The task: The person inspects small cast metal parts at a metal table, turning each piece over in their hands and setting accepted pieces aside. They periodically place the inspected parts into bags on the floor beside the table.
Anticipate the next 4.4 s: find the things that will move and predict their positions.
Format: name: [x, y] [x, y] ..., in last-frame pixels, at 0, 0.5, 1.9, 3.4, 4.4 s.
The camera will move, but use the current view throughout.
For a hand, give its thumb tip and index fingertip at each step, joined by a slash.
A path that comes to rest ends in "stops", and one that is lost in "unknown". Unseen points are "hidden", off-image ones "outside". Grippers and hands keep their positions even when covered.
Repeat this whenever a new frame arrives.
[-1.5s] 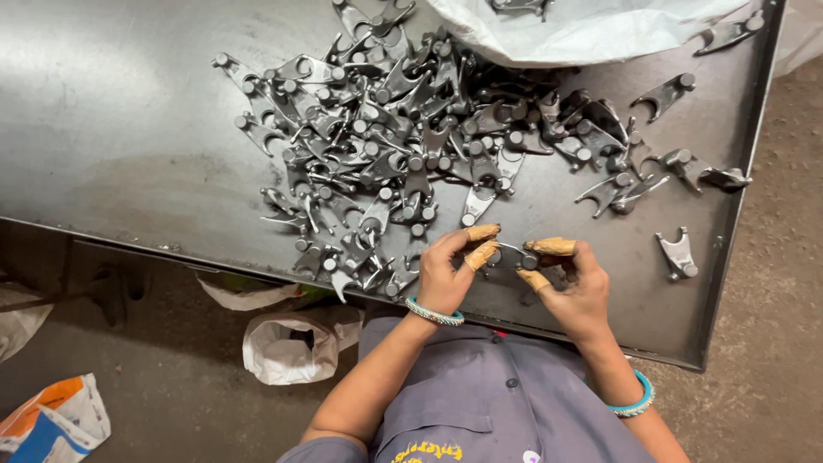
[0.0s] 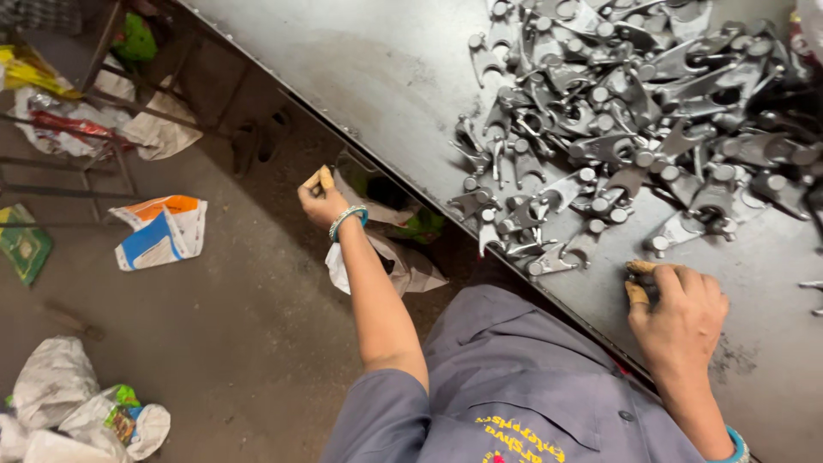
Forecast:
cast metal fork: [646, 283] [666, 298] hidden hidden hidden
cast metal fork: hidden hidden hidden [665, 260] [671, 276]
bunch of cast metal forks: [530, 231] [530, 231] [547, 238] [701, 280] [708, 293]
left hand: [318, 156]/[316, 167] [526, 177]/[518, 158] [555, 250]/[545, 203] [660, 279]/[675, 225] [641, 282]/[644, 255]
right hand: [633, 288]/[647, 274] [689, 318]/[719, 293] outside [745, 332]/[786, 314] [720, 354]/[754, 355]

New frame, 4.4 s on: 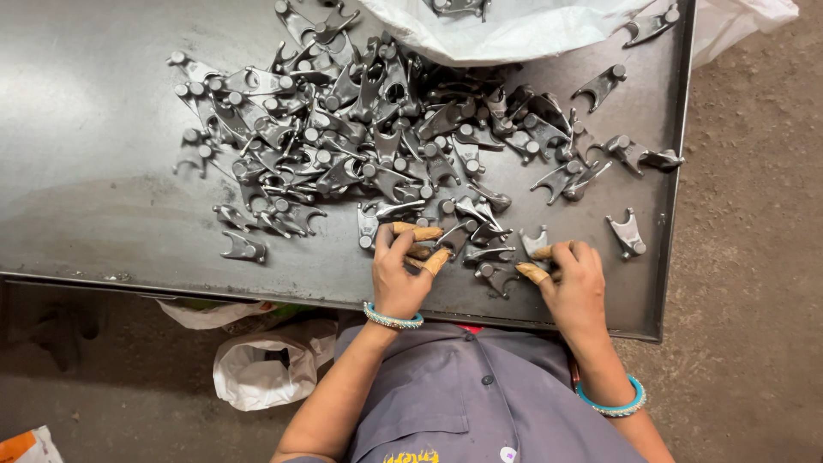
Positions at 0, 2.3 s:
left hand: [439, 254]/[428, 233] [238, 257]/[224, 257]

